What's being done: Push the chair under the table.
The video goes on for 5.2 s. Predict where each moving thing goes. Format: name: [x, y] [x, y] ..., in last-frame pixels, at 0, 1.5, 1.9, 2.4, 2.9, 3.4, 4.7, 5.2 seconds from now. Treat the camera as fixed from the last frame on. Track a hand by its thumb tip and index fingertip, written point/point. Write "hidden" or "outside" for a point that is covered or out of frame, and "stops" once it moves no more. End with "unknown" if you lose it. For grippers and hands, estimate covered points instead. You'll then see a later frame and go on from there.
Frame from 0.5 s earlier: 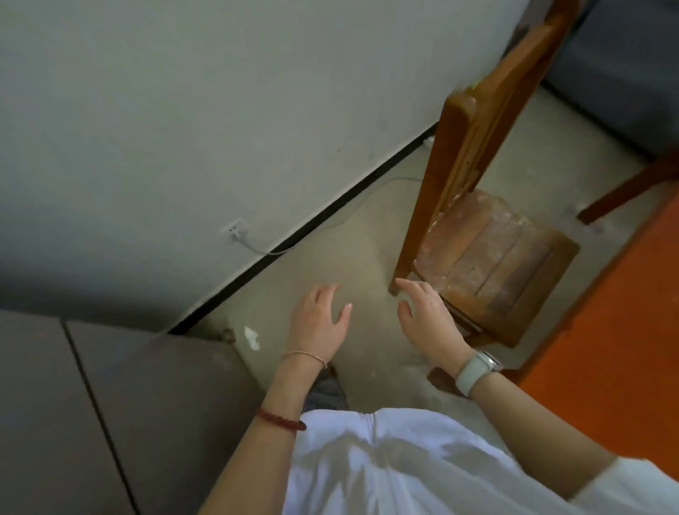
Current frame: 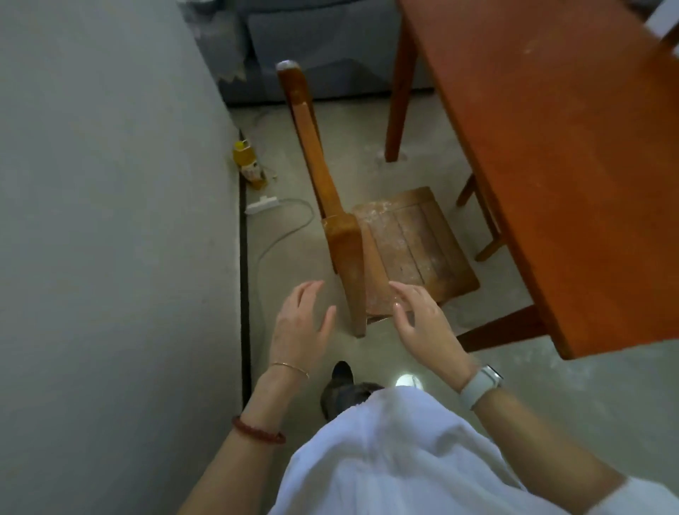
worn wooden chair: [366, 239] [374, 198] [374, 169] [365, 148] [370, 151] [392, 157] [418, 159] [425, 164]
left hand: [332, 306]/[321, 279] [324, 90]/[331, 77] [320, 42]/[327, 45] [303, 17]/[310, 24] [322, 18]/[333, 15] [352, 38]/[358, 25] [405, 27]/[410, 25] [415, 29]/[420, 28]
right hand: [394, 304]/[387, 283] [323, 100]/[335, 101] [322, 53]/[335, 57] [308, 22]/[323, 32] [320, 27]/[333, 34] [355, 46]/[369, 42] [408, 40]/[424, 43] [419, 41]/[436, 44]

